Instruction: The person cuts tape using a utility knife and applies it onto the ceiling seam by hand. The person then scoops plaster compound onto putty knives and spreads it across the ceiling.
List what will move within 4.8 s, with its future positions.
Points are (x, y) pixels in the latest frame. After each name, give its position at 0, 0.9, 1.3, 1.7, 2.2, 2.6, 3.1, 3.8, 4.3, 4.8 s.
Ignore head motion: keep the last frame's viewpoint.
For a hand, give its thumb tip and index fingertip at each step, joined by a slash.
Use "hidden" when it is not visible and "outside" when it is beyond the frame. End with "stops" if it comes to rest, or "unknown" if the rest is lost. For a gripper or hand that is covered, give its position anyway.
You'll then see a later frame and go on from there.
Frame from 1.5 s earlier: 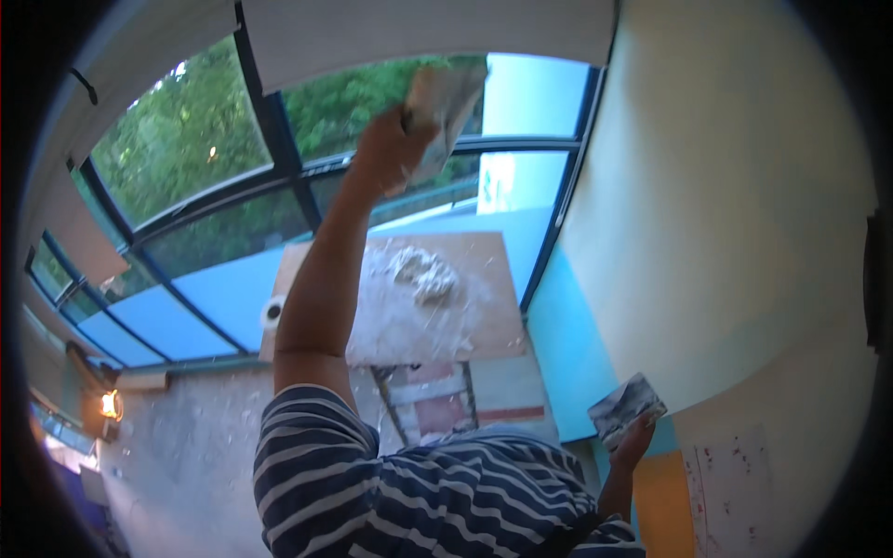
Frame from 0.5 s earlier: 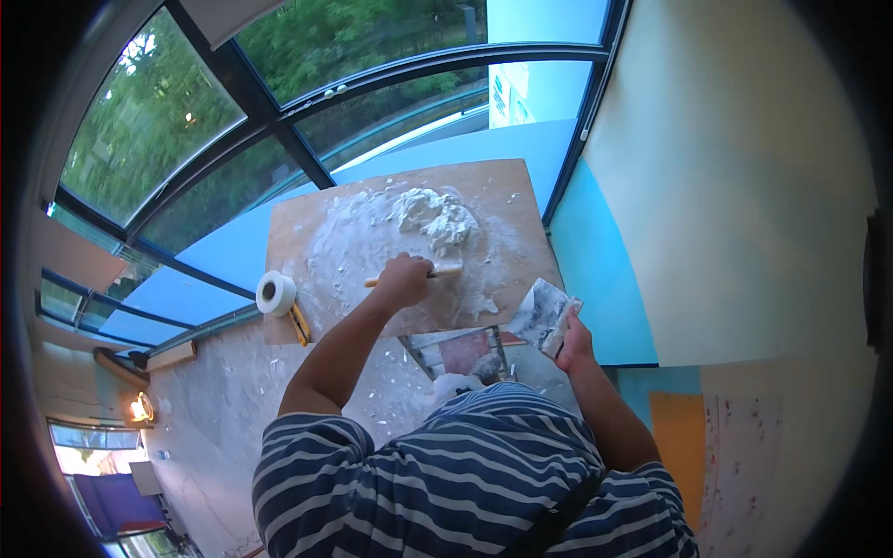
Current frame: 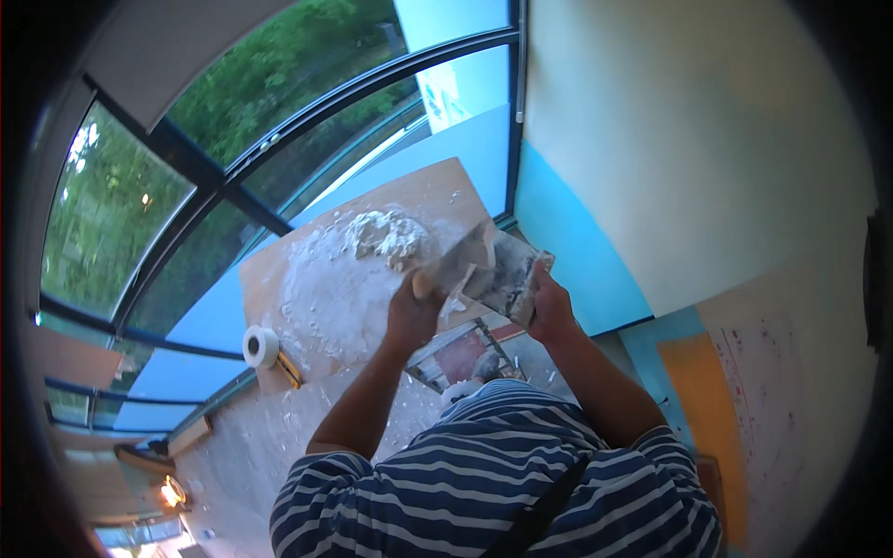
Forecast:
wide putty knife with wooden handle: (458, 261) (552, 239) (614, 329) (628, 285) (638, 359) (628, 342) (606, 319) (677, 381) (660, 348) (694, 87)
plaster-caked putty knife: (508, 278) (655, 307) (670, 330) (699, 366) (677, 400) (688, 414) (683, 432) (660, 432) (700, 409) (716, 411)
left hand: (442, 292)/(434, 275) (544, 264)/(542, 246) (626, 334)/(636, 315) (616, 293)/(611, 275) (664, 334)/(659, 341) (624, 332)/(626, 322) (593, 325)/(603, 318) (655, 382)/(676, 386) (650, 356)/(664, 347) (677, 146)/(672, 125)
right hand: (541, 262)/(518, 261) (688, 313)/(673, 300) (704, 340)/(689, 325) (729, 375)/(717, 355) (705, 392)/(688, 379) (715, 414)/(700, 400) (706, 437)/(696, 423) (683, 429)/(668, 418) (718, 420)/(711, 405) (731, 418)/(727, 405)

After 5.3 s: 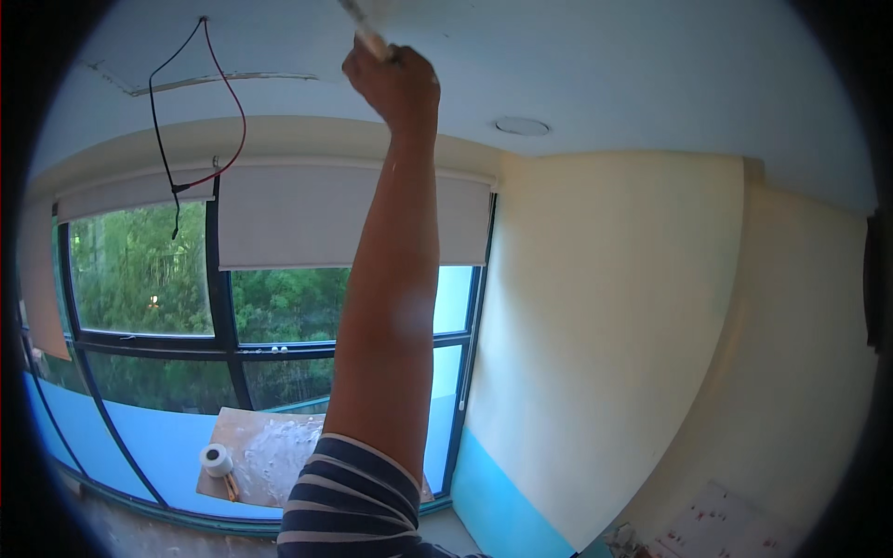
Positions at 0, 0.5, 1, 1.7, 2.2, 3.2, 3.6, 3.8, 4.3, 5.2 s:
wide putty knife with wooden handle: (366, 24) (424, 8) (407, 19) outside (384, 13) outside outside outside (519, 11) hidden
plaster-caked putty knife: (624, 538) (627, 542) (616, 542) (606, 545) (605, 542) (607, 540) (615, 548) (618, 551) (609, 553) (610, 548)
left hand: (396, 53)/(373, 39) (480, 2)/outside (413, 4)/(419, 16) (489, 20)/(468, 7) (436, 8)/outside outside outside outside (539, 34)/(517, 1) outside
right hand: (642, 550)/(633, 556) outside outside outside outside outside outside outside outside outside

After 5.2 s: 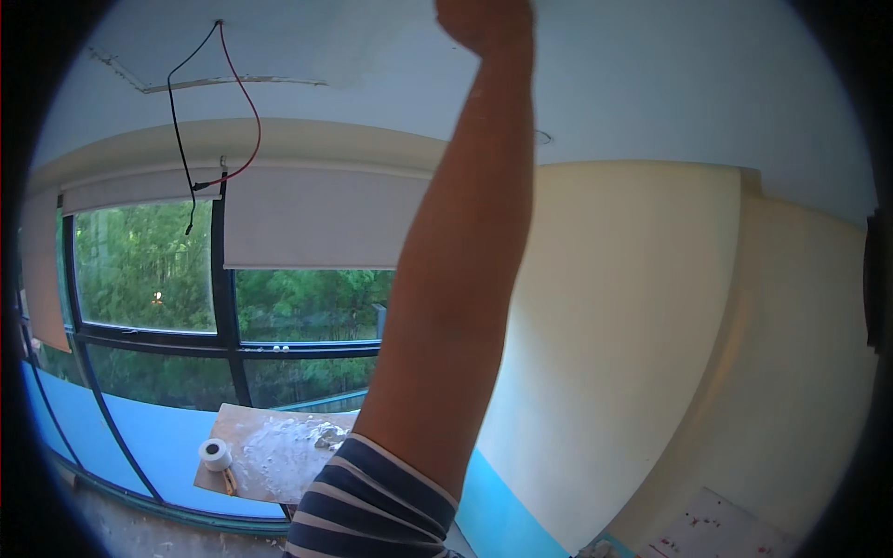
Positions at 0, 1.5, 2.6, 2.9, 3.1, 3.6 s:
wide putty knife with wooden handle: hidden (439, 493) (402, 485) (401, 502) (378, 506) (405, 495)
plaster-caked putty knife: (604, 550) (484, 490) (487, 495) (490, 509) (475, 510) (462, 517)
left hand: outside (417, 509)/(428, 494) (389, 498)/(395, 485) (384, 512)/(390, 501) (364, 518)/(371, 507) (394, 514)/(407, 500)
right hand: outside (511, 485)/(493, 481) (510, 487)/(494, 488) (515, 501)/(496, 499) (499, 492)/(471, 492) (479, 501)/(459, 502)

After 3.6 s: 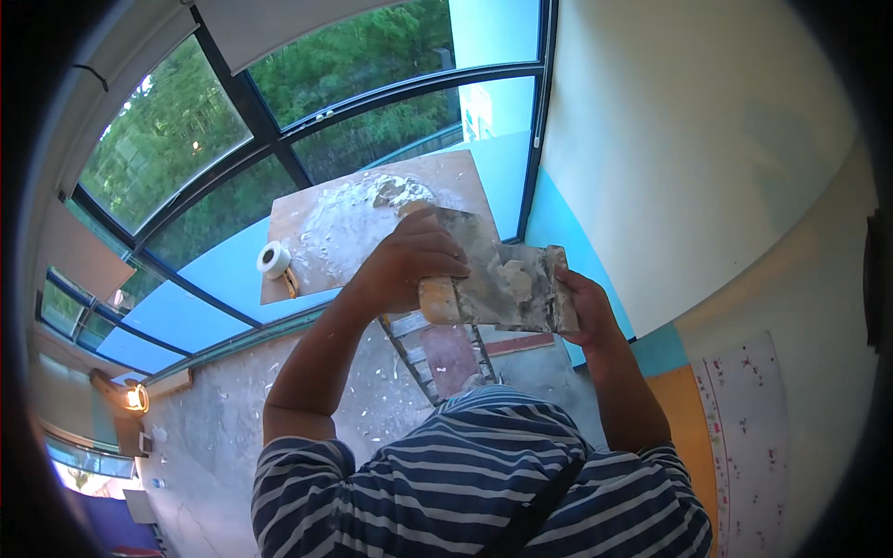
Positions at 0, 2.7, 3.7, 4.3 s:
wide putty knife with wooden handle: (460, 265) hidden (489, 229) (438, 201)
plaster-caked putty knife: (536, 287) (594, 271) (564, 244) (553, 210)
right hand: (558, 268)/(534, 266) (619, 268)/(598, 253) (595, 236)/(573, 223) (585, 213)/(563, 193)

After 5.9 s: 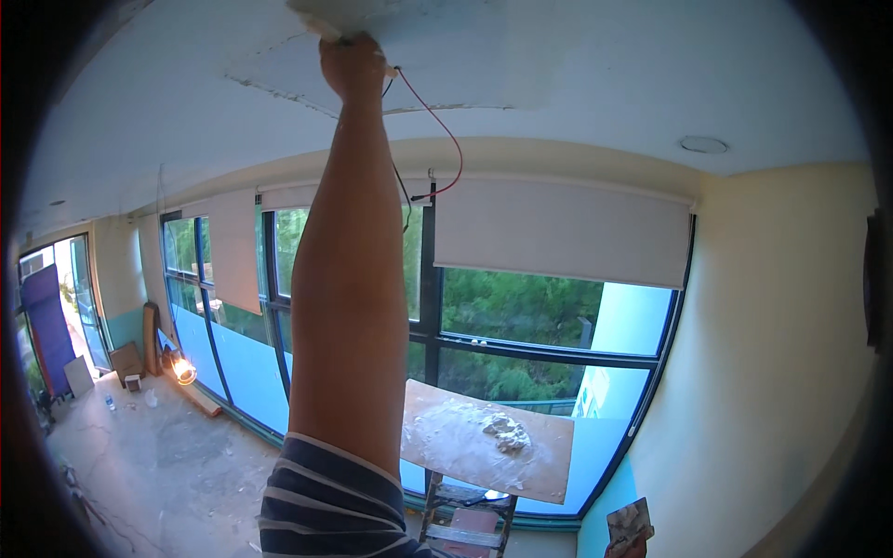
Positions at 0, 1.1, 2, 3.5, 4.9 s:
wide putty knife with wooden handle: (343, 33) hidden (511, 11) (602, 489) (584, 512)
plaster-caked putty knife: (629, 527) (628, 530) (640, 549) (639, 510) (624, 517)
left hand: (365, 30)/(349, 33) outside outside (575, 500)/(597, 485) (587, 490)/(602, 499)
right hand: (647, 529)/(637, 514) (646, 533)/(634, 516) outside/(647, 548) (660, 511)/(651, 500) (620, 533)/(642, 519)

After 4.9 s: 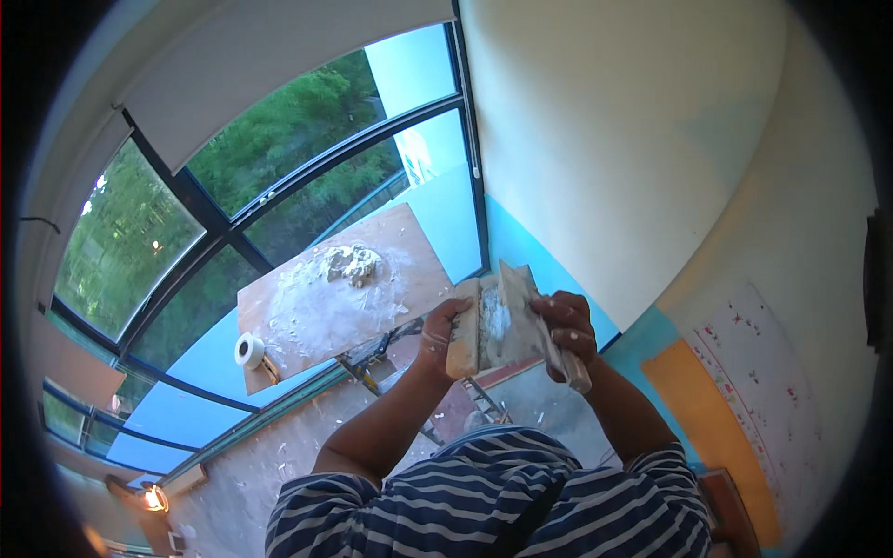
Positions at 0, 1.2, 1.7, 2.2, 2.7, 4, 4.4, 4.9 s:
plaster-caked putty knife: (539, 325) (524, 336) (552, 337) (576, 345) (577, 347) (542, 304) (543, 310) (559, 323)
right hand: (549, 345)/(566, 319) (531, 352)/(530, 336) (558, 355)/(558, 334) (578, 361)/(581, 340) (582, 363)/(587, 343) (551, 319)/(549, 306) (553, 327)/(550, 310) (565, 336)/(563, 317)

